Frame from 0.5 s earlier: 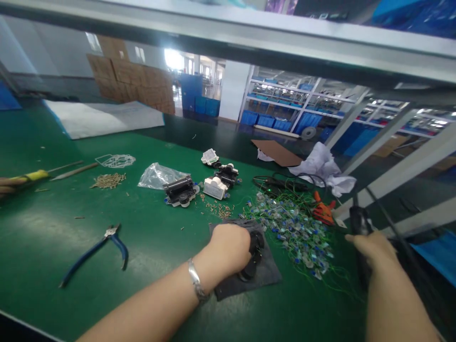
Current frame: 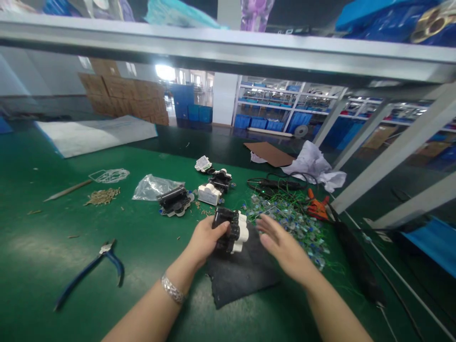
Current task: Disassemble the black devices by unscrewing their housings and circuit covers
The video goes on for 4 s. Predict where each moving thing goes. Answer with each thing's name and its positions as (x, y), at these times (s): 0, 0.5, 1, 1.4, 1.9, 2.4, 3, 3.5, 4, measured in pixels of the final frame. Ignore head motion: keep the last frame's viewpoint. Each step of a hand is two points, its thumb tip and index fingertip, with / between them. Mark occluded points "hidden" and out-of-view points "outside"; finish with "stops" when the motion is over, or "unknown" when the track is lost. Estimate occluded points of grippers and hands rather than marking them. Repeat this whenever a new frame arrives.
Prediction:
black device with white circuit cover: (230, 231) (232, 237) (227, 234) (228, 237) (224, 236) (228, 240) (227, 232) stops
left hand: (229, 222)/(229, 222) (231, 230)/(230, 226) (218, 223)/(218, 223) (219, 226)/(219, 227) (217, 226)/(218, 226) (217, 222)/(216, 226) (247, 248)/(249, 226) (254, 259)/(253, 255) (239, 257)/(234, 261)
right hand: (263, 231)/(262, 215) (240, 245)/(239, 217) (247, 246)/(243, 219) (251, 228)/(247, 222) (241, 239)/(239, 245) (256, 255)/(259, 262) (253, 234)/(252, 238) (258, 225)/(257, 226) (261, 258)/(259, 262)

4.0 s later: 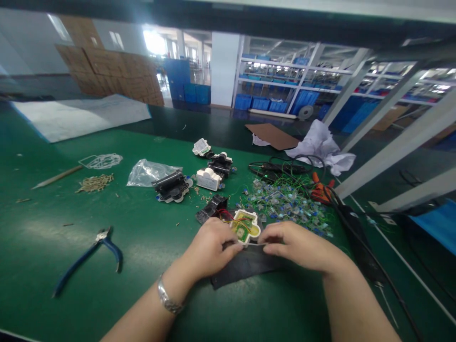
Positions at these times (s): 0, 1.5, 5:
black electric screwdriver: (358, 242) (358, 242) (329, 198)
left hand: (242, 244)/(236, 248) (223, 210)/(221, 217) (244, 253)/(251, 234)
right hand: (266, 245)/(263, 249) (271, 227)/(260, 226) (295, 190)/(323, 156)

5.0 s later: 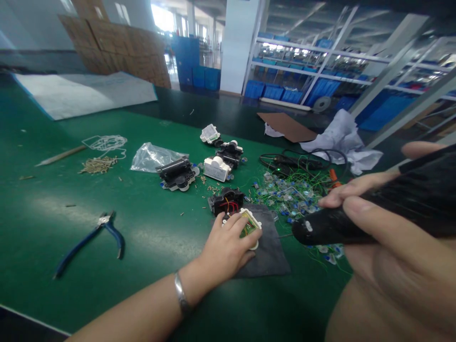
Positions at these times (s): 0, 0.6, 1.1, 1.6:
black device with white circuit cover: (237, 214) (236, 215) (229, 213) (223, 209)
left hand: (253, 252)/(262, 231) (253, 246)/(258, 227) (219, 195)/(231, 199) (208, 188)/(227, 196)
right hand: (348, 190)/(402, 144) (332, 193)/(380, 156) (354, 194)/(423, 158) (306, 172)/(375, 145)

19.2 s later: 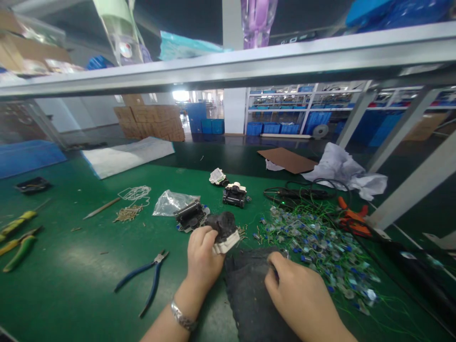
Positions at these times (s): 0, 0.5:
black device with white circuit cover: (223, 233) (196, 219)
left hand: (219, 244)/(222, 237) (205, 228)/(193, 224)
right hand: (276, 267)/(271, 270) (322, 254)/(322, 258)

